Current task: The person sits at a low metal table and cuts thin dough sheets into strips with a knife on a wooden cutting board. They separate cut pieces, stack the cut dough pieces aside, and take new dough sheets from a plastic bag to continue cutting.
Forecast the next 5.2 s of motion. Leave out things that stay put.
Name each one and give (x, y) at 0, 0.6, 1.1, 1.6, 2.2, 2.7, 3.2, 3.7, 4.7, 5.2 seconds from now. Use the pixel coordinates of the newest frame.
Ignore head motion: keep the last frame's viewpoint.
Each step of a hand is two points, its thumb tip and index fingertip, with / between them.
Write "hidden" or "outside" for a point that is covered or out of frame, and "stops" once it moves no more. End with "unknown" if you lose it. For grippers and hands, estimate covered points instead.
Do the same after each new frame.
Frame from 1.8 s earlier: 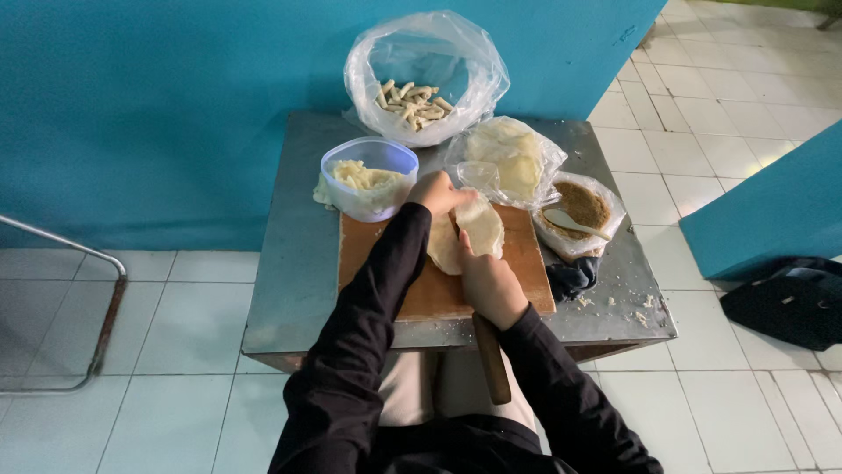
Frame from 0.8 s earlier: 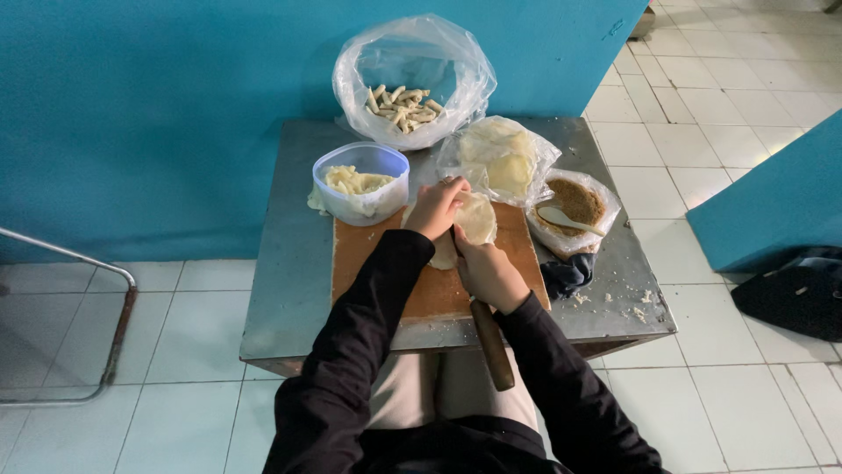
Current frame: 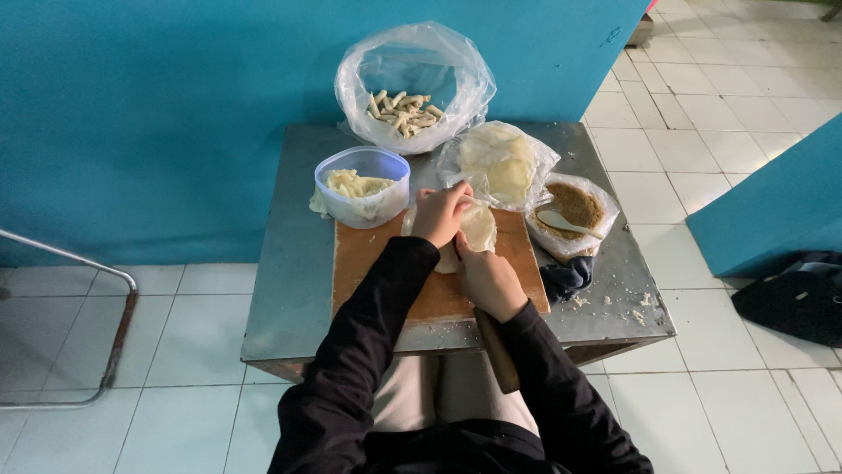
knife with wooden handle: (482, 316) (477, 326) (470, 315) (466, 314) (468, 327) (468, 318) (478, 334) (479, 329) (521, 273) (519, 243)
stack of thin dough sheets: (466, 230) (462, 228) (461, 218) (460, 213) (460, 212) (461, 211) (460, 208) (463, 205) (444, 195) (470, 198)
left hand: (466, 201)/(468, 196) (465, 196)/(465, 188) (467, 184)/(472, 180) (465, 183)/(464, 174) (465, 185)/(461, 175) (462, 175)/(455, 167) (459, 169)/(453, 164) (458, 164)/(453, 161) (447, 161)/(444, 152) (449, 166)/(447, 156)
right hand: (459, 262)/(457, 227) (460, 271)/(458, 234) (455, 261)/(454, 226) (456, 258)/(458, 226) (460, 267)/(458, 231) (459, 266)/(460, 232) (467, 279)/(463, 239) (467, 278)/(464, 241) (500, 220)/(497, 194) (479, 203)/(492, 218)

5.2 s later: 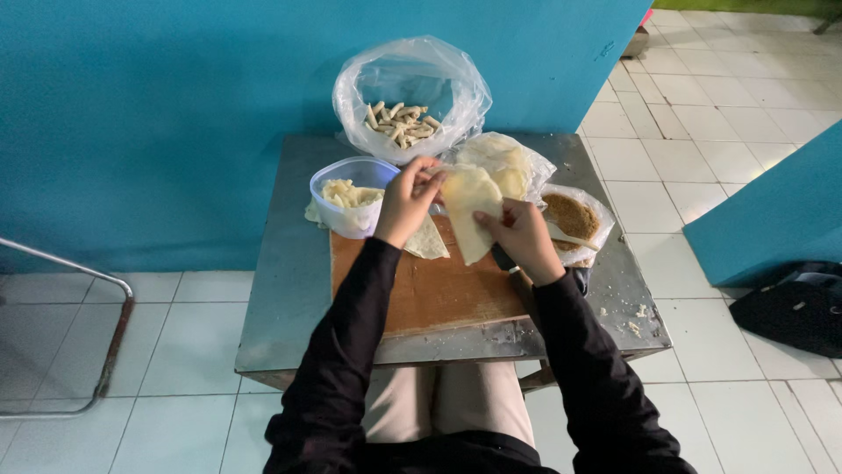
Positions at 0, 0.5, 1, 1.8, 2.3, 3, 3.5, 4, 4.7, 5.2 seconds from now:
stack of thin dough sheets: (467, 208) (483, 240) (469, 241) (436, 264) (428, 270) (438, 280) (434, 293) (432, 289) (434, 295) (437, 334)
left hand: (446, 176)/(444, 166) (406, 226)/(399, 219) (428, 223)/(409, 192) (423, 279)/(445, 256) (409, 279)/(417, 245) (411, 277)/(405, 264) (406, 290)/(403, 285) (404, 292)/(393, 262) (396, 289)/(394, 285) (396, 342)/(394, 344)
right hand: (476, 213)/(489, 228) (491, 243)/(499, 232) (487, 250)/(491, 240) (453, 307)/(437, 270) (489, 281)/(503, 239) (475, 268)/(487, 229) (466, 294)/(475, 281) (474, 295)/(480, 285) (477, 300)/(484, 293) (502, 329)/(507, 323)

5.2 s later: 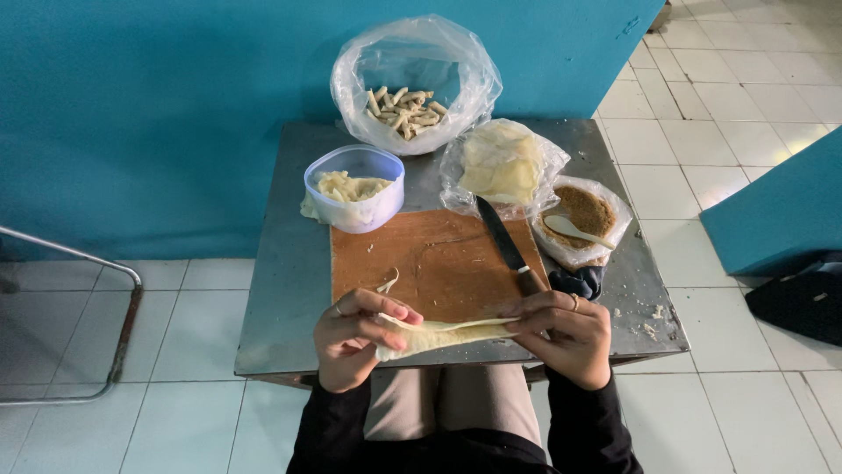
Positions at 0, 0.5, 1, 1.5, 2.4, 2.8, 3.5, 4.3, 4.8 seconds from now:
knife with wooden handle: (522, 269) (522, 269) (521, 268) (511, 258) (479, 294) (479, 311) (474, 306) (476, 323) (491, 333)
stack of thin dough sheets: (442, 334) (444, 296) (439, 272) (444, 251) (434, 251) (429, 252) (429, 244) (436, 247) (437, 262)
left hand: (399, 342)/(398, 345) (401, 284)/(394, 261) (443, 302)/(425, 236) (464, 281)/(434, 237) (435, 273)/(421, 245) (413, 257)/(384, 250) (419, 235)/(406, 216) (422, 245)/(414, 212) (414, 265)/(409, 223)
right hand: (509, 328)/(515, 323) (492, 289)/(498, 262) (505, 263)/(516, 236) (509, 242)/(518, 240) (455, 273)/(457, 238) (455, 277)/(451, 232) (448, 254)/(442, 214) (450, 252)/(454, 248) (458, 281)/(460, 275)

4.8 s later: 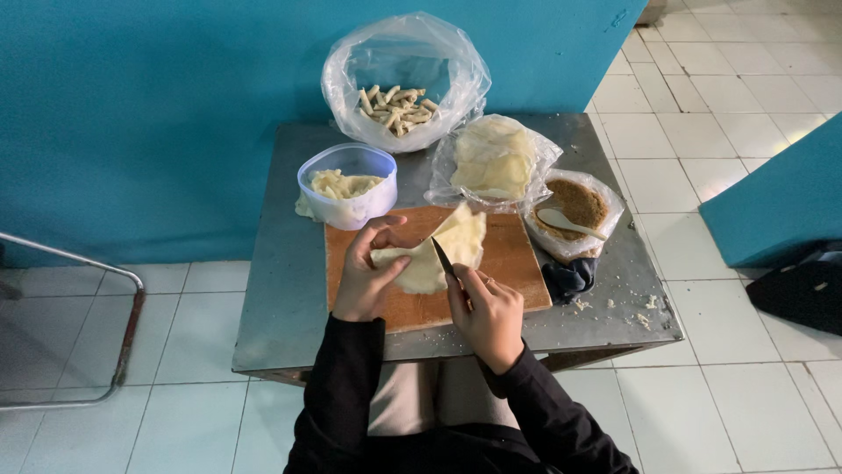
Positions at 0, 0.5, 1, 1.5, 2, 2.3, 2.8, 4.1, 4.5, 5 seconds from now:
knife with wooden handle: (480, 323) (481, 316) (503, 305) (464, 313) (460, 319) (459, 321) (460, 314) (457, 308) (459, 312) (451, 303)
stack of thin dough sheets: (433, 258) (425, 252) (437, 248) (416, 255) (419, 250) (423, 247) (428, 244) (435, 233) (431, 235) (419, 240)
left hand: (410, 262)/(403, 220) (410, 239)/(403, 211) (457, 275)/(437, 204) (393, 256)/(368, 231) (415, 262)/(399, 233) (416, 261)/(409, 237) (412, 230)/(410, 231) (416, 227)/(417, 228) stops
right hand: (453, 276)/(455, 270) (463, 259)/(466, 254) (495, 241)/(501, 239) (434, 256)/(438, 255) (431, 256)/(439, 259) (423, 265)/(440, 260) (435, 250)/(441, 254) (430, 237)/(434, 242) stops

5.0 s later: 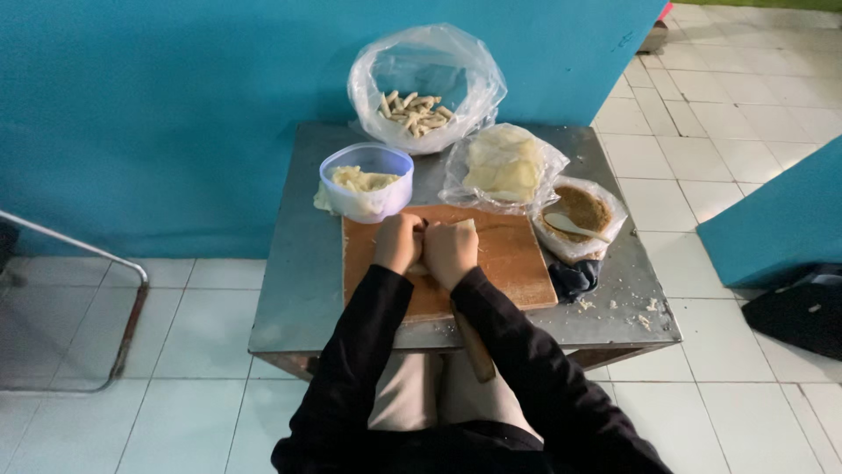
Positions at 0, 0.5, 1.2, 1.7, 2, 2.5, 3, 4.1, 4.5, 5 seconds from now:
knife with wooden handle: (455, 305) (472, 334) (476, 328) (477, 329) (478, 305) (471, 315) (475, 317) (498, 304) (512, 273) (494, 255)
stack of thin dough sheets: (426, 242) (436, 246) (442, 248) (442, 246) (442, 228) (444, 228) (447, 224) (440, 218) (430, 231) (457, 223)
left hand: (426, 227)/(423, 230) (423, 239)/(415, 240) (448, 236)/(426, 228) (445, 244)/(436, 231) (452, 221)/(448, 210) (457, 220)/(453, 208) (456, 212)/(456, 202) (443, 204)/(436, 195) (433, 220)/(431, 211) (441, 219)/(438, 210)
right hand: (433, 240)/(437, 245) (447, 265)/(451, 271) (439, 275)/(456, 272) (443, 264)/(453, 271) (453, 251)/(457, 254) (449, 246)/(452, 248) (452, 244)/(454, 249) (480, 236)/(488, 246) (474, 213)/(474, 217) (470, 225)/(471, 218)

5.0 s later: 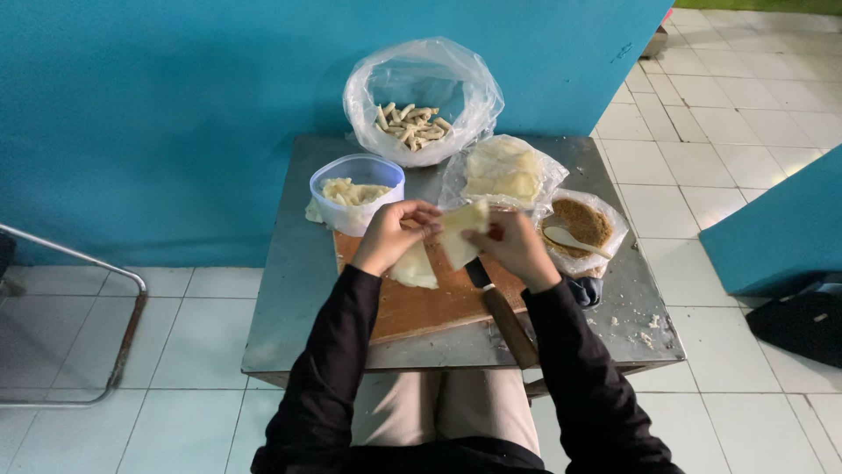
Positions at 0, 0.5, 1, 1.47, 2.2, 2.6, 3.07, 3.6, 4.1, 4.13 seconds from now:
stack of thin dough sheets: (455, 234) (456, 254) (476, 251) (471, 246) (456, 252) (361, 262) (297, 271) (309, 266) stops
left hand: (439, 230)/(437, 222) (432, 220)/(428, 212) (447, 250)/(456, 253) (441, 239)/(456, 240) (438, 260)/(438, 235) (343, 263)/(342, 244) (284, 266)/(278, 253) (303, 234)/(302, 216) (467, 228)/(478, 225) (465, 230)/(477, 228)
right hand: (469, 237)/(469, 229) (468, 261)/(454, 240) (489, 257)/(477, 241) (478, 255)/(470, 251) (464, 263)/(470, 212) (453, 253)/(450, 235) (457, 271)/(467, 241) (472, 256)/(479, 243) (534, 194)/(526, 186) (522, 198)/(518, 186)

